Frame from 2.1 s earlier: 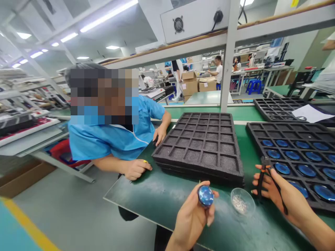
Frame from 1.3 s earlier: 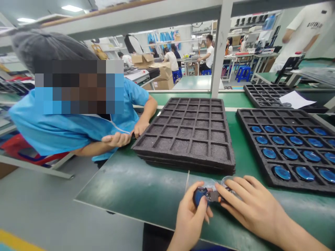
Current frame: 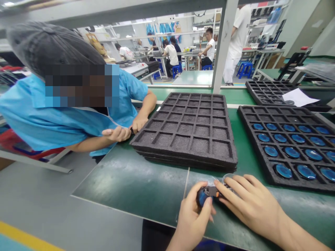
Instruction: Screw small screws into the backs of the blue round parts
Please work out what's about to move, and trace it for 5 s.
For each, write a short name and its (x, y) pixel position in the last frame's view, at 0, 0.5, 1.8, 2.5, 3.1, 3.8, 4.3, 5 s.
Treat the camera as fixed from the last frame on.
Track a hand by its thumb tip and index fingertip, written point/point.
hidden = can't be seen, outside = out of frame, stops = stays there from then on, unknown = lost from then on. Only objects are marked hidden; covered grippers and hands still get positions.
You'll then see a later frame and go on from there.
black and orange cutting pliers: (216, 192) (216, 193) (213, 189) (214, 193) (230, 216) (237, 228) outside (225, 248)
blue round part: (203, 197) (203, 198) (200, 193) (200, 196) (203, 214) (203, 239) (204, 245) outside
left hand: (210, 196)/(206, 185) (210, 196)/(206, 185) (207, 188)/(206, 184) (209, 194)/(208, 186) (199, 191)/(211, 206) (191, 206)/(215, 225) unknown
right hand: (224, 198)/(215, 184) (223, 198)/(215, 185) (226, 196)/(215, 184) (227, 199)/(216, 187) (238, 216)/(226, 204) (238, 235)/(226, 211) outside/(219, 241) outside/(218, 219)

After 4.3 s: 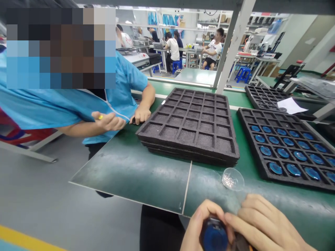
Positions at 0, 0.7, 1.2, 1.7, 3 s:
black and orange cutting pliers: (242, 244) (230, 226) (226, 222) (224, 222) (250, 195)
blue round part: (211, 224) (213, 230) (212, 229) (213, 229) (208, 211)
right hand: (250, 235)/(226, 220) (234, 230)/(223, 204) (230, 227)/(221, 210) (231, 228)/(221, 211) (241, 197)/(240, 192)

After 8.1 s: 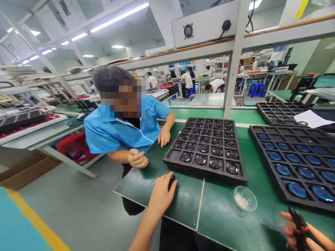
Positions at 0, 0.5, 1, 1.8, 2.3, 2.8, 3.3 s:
black and orange cutting pliers: (278, 223) (255, 213) (255, 207) (245, 220) (244, 220) (243, 218) (242, 216)
blue round part: (171, 182) (222, 205) (230, 214) (230, 220) (230, 220) (230, 218) (231, 216)
left hand: (178, 180)/(176, 173) (230, 222)/(219, 192) (240, 220)/(235, 211) (235, 220)/(237, 213) (236, 222)/(239, 214) (235, 217)/(239, 216) (236, 217)/(238, 213)

